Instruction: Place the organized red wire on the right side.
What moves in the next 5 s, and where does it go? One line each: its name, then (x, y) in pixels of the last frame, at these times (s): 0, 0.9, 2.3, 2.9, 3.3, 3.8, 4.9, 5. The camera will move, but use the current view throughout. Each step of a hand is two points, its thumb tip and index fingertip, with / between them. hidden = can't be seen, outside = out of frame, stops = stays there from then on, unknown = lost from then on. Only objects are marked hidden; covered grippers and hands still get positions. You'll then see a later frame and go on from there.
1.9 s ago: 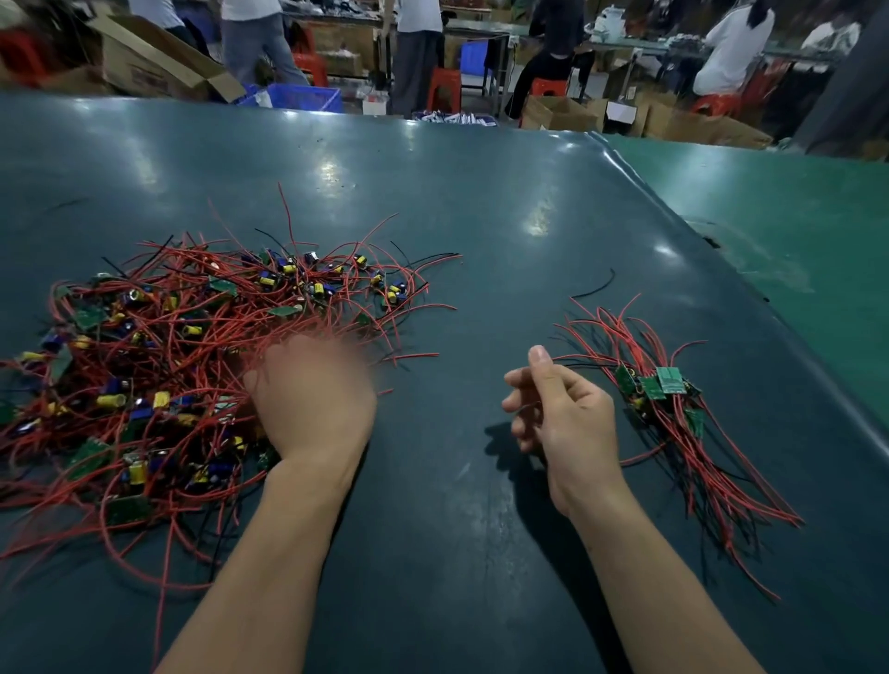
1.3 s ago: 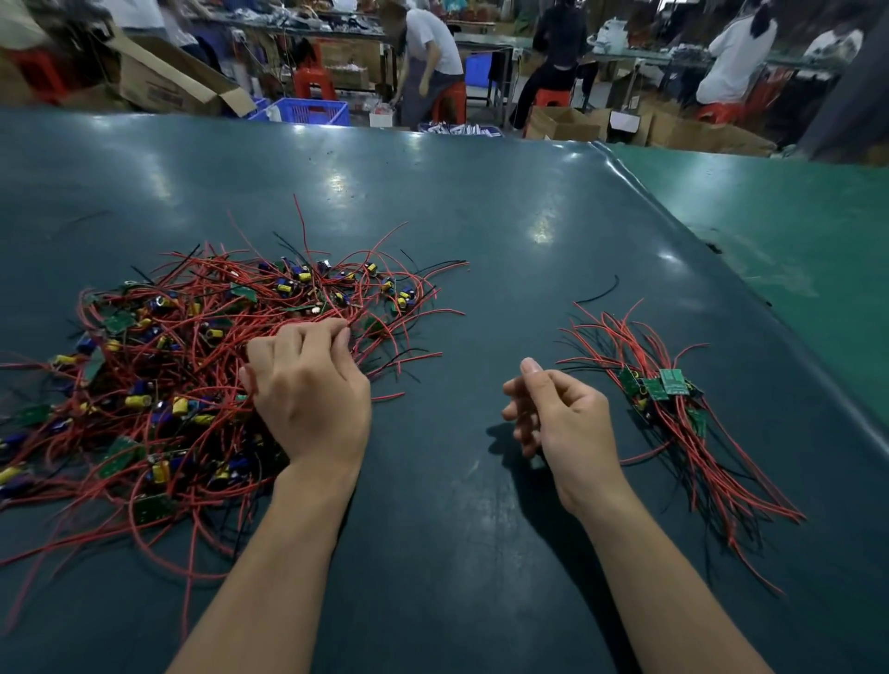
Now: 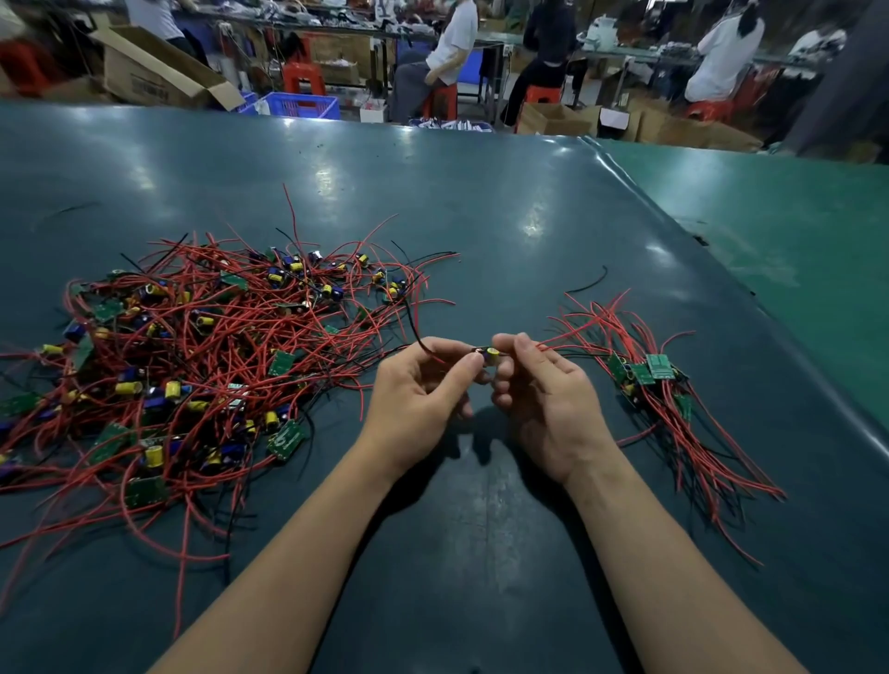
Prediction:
small green circuit board with red wires: (488, 354) (472, 364) (456, 348) (457, 352) (469, 348) (462, 349) (467, 351) (470, 350)
left hand: (474, 360)/(474, 361) (476, 352)/(473, 370) (454, 337)/(453, 348) (474, 353)/(455, 345) (472, 361)/(468, 335) (462, 358)/(441, 348) (464, 358)/(454, 343) (467, 359)/(457, 345)
right hand: (504, 343)/(490, 346) (524, 333)/(503, 345) (582, 328)/(561, 338) (488, 344)/(481, 330) (492, 342)/(498, 350) (554, 325)/(561, 347) (486, 352)/(484, 368) (487, 349)/(486, 359)

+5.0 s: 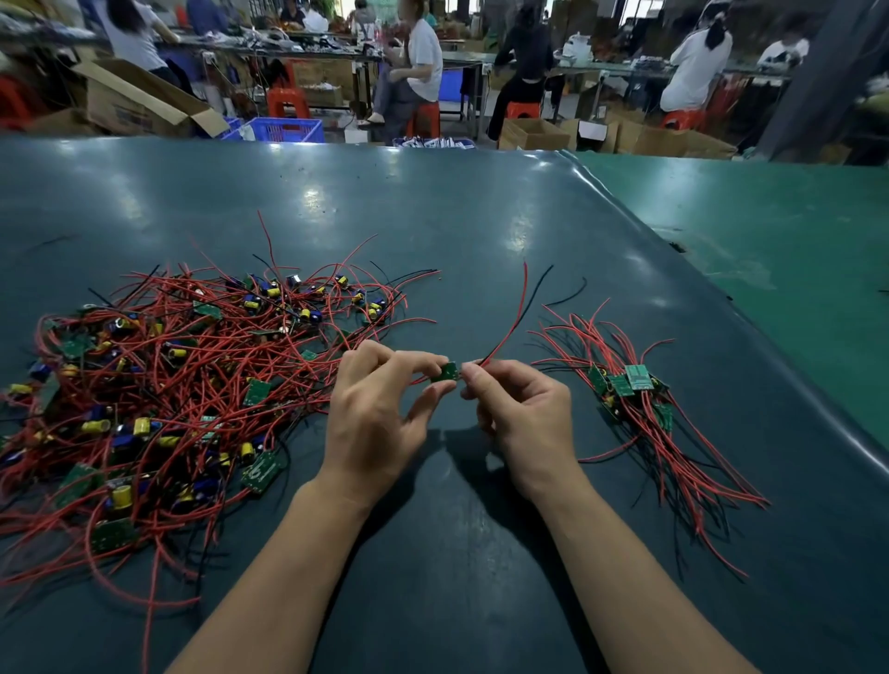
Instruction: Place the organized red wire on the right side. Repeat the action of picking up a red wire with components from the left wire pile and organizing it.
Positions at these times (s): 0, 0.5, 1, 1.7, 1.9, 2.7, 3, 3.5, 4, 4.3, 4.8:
small green circuit board with red wires: (446, 371) (453, 379) (439, 369) (460, 373) (470, 361) hidden hidden (586, 402) stops
small circuit board with red and black wires: hidden hidden hidden hidden hidden hidden hidden (325, 295) (342, 238) (477, 390) (449, 379)
left hand: (445, 379)/(434, 366) (452, 387)/(436, 378) (438, 379)/(421, 368) (464, 379)/(465, 364) (449, 375)/(443, 339) (355, 368)/(349, 369) (347, 321)/(341, 318) (332, 298)/(319, 287) (346, 232)/(336, 211) (472, 395)/(473, 374) (453, 388)/(444, 375)
right hand: (464, 369)/(463, 379) (498, 366)/(513, 368) (519, 358)/(510, 347) (450, 378)/(432, 396) (477, 363)/(456, 395) (551, 351)/(542, 347) (502, 362)/(492, 366) (495, 365)/(485, 369) (488, 363)/(474, 372) (474, 360)/(459, 375) (463, 370)/(459, 361)

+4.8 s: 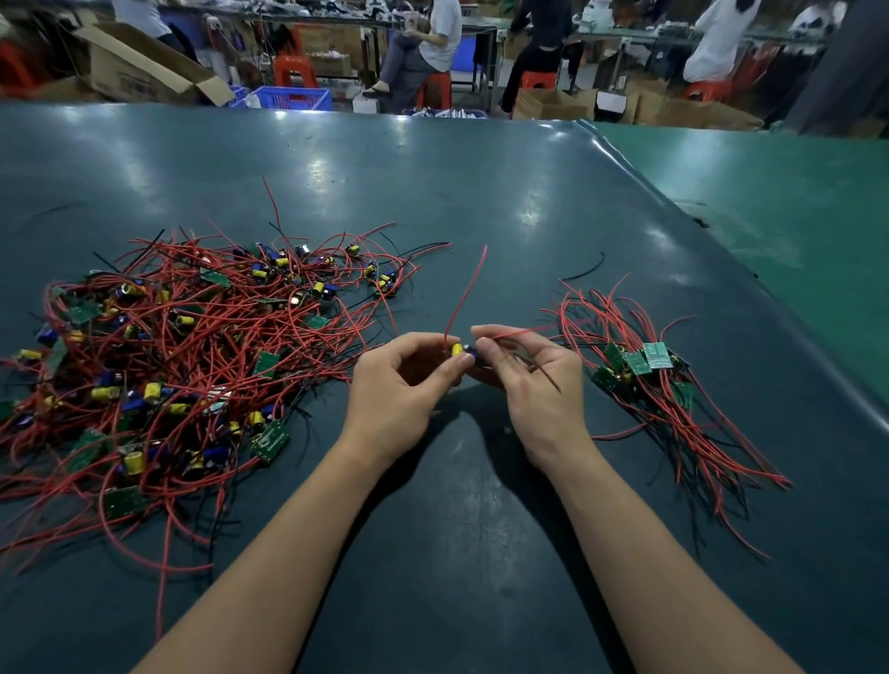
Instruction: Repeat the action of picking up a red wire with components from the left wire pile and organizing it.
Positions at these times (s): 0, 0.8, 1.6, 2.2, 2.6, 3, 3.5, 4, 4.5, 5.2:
small circuit board with red and black wires: (464, 352) (457, 345) (457, 271) stops
small green circuit board with red wires: hidden hidden hidden hidden hidden hidden (297, 308) (251, 188) (485, 347) (468, 345)
left hand: (467, 362)/(458, 349) (445, 348)/(446, 339) (455, 287)/(459, 283) (290, 293)/(277, 283) (329, 275)/(313, 276) (307, 302)/(293, 281) (303, 304)/(288, 283) (254, 187)/(213, 179) (457, 343)/(468, 333) (467, 363)/(457, 342)
right hand: (478, 343)/(473, 334) (466, 346)/(459, 344) (473, 346)/(465, 353) (461, 351)/(454, 360) (462, 350)/(455, 359) (464, 350)/(455, 359) (463, 350)/(454, 361) (462, 351)/(453, 360) (495, 324)/(478, 339) (487, 333)/(481, 329)

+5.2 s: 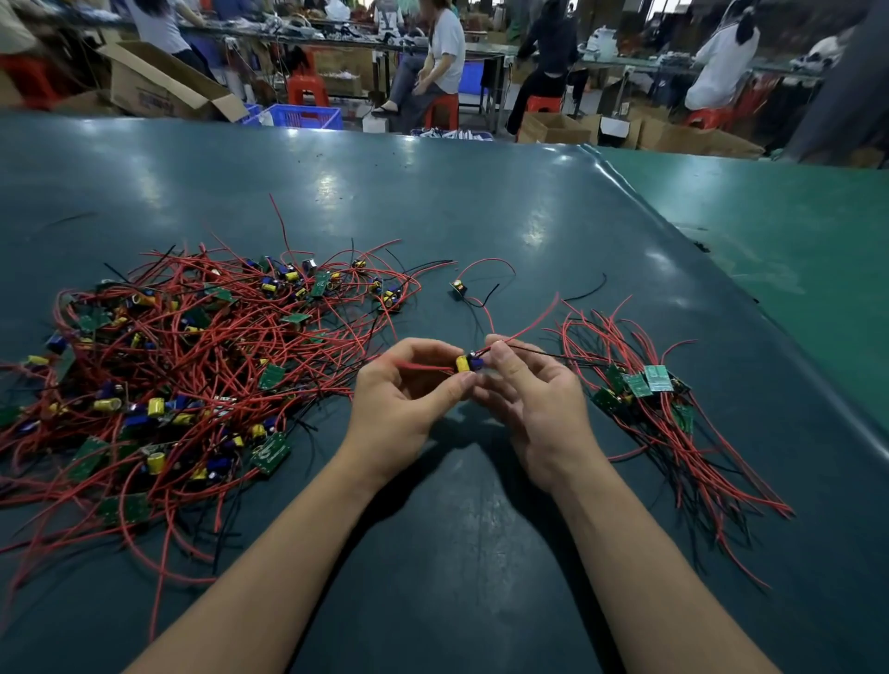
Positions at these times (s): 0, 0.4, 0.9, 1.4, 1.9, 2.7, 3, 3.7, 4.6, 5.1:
small green circuit board with red wires: (469, 363) (480, 370) (478, 366) (482, 374) (480, 376) (466, 362) (444, 339) (471, 378) (476, 376) (437, 343)
left hand: (468, 381)/(459, 359) (479, 389)/(474, 366) (478, 385)/(472, 364) (479, 391)/(476, 371) (480, 394)/(476, 374) (466, 379)/(465, 359) (445, 358)/(441, 339) (479, 390)/(472, 368) (480, 392)/(477, 374) (444, 356)/(438, 338)
right hand: (489, 351)/(483, 347) (489, 352)/(479, 353) (508, 339)/(495, 352) (523, 350)/(521, 327) (555, 343)/(556, 325) (542, 330)/(534, 332) (515, 348)/(510, 357) (482, 353)/(494, 366) (524, 333)/(529, 353) (613, 327)/(613, 338)

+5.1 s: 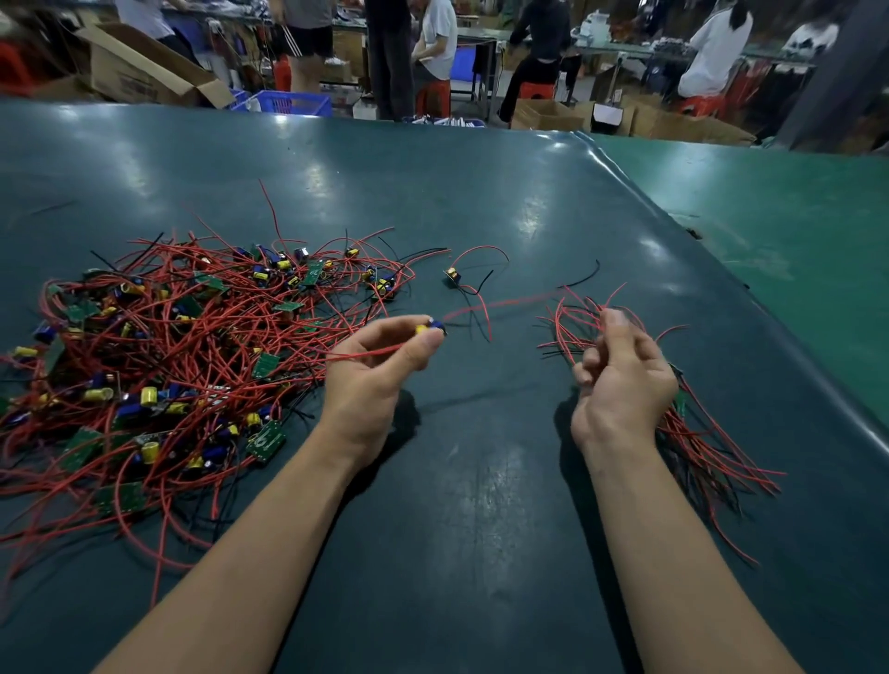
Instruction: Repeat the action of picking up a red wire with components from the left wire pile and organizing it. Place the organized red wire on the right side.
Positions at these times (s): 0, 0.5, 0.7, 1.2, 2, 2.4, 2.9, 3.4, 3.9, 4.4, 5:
small green circuit board with red wires: (431, 329) (448, 260) (454, 349) (449, 363) (467, 343) (624, 336) (605, 363) stops
small green circuit board with red wires: (289, 306) (289, 306) (289, 306) (289, 306) (289, 306) (289, 306) (289, 306) (290, 311) (303, 256) (472, 339) (452, 329)
left hand: (438, 342)/(432, 325) (459, 263)/(450, 258) (501, 365)/(492, 333) (461, 373)/(454, 355) (448, 352)/(459, 306) (337, 302)/(332, 288) (312, 338)/(295, 321) (298, 325)/(276, 302) (298, 267)/(278, 250) (459, 363)/(462, 338) (464, 347)/(453, 331)
right hand: (606, 312)/(605, 323) (492, 325)/(486, 321) (489, 332)/(472, 324) (508, 323)/(508, 341) (469, 342)/(459, 367) (628, 318)/(601, 330) (551, 338)/(533, 350) (550, 358)/(538, 351) (502, 350)/(493, 360) (482, 336)/(466, 336) (471, 340)/(456, 330)

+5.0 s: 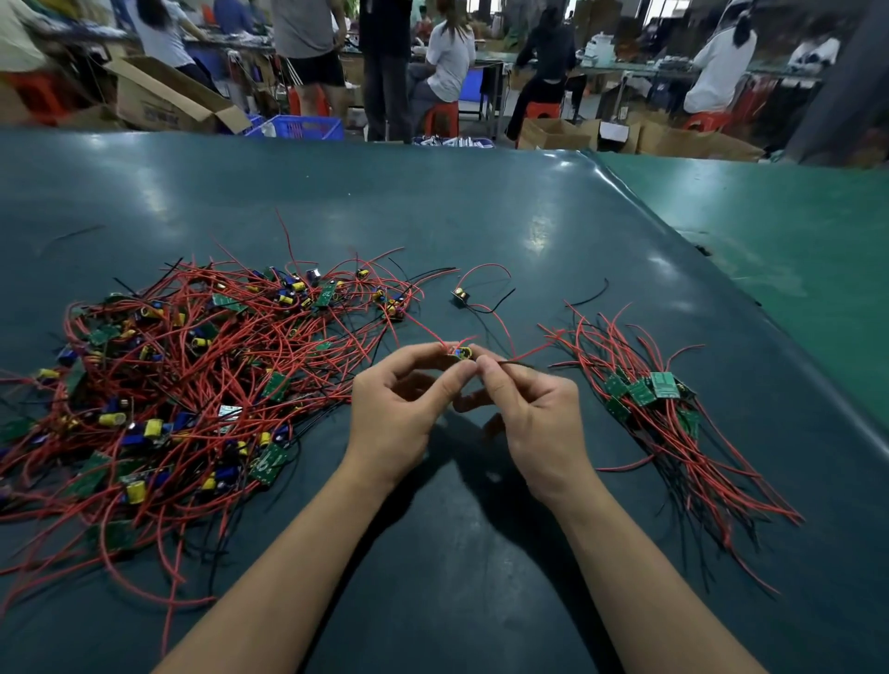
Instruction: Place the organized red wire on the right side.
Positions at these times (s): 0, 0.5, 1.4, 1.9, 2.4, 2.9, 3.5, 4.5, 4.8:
small green circuit board with red wires: (463, 354) (454, 376) (471, 369) (469, 365) (455, 351) (384, 312) (446, 373) (441, 368) (465, 372)
left hand: (474, 370)/(463, 354) (450, 372)/(449, 365) (470, 382)/(465, 367) (473, 386)/(465, 369) (462, 367)/(447, 347) (387, 324)/(375, 310) (469, 378)/(464, 328) (461, 368)/(442, 355) (474, 366)/(473, 331)
right hand: (481, 362)/(466, 353) (474, 387)/(458, 362) (491, 355)/(483, 368) (555, 337)/(540, 351) (584, 342)/(577, 363) (532, 338)/(533, 338) (481, 368)/(471, 338) (644, 337)/(634, 355) (476, 359)/(458, 390)

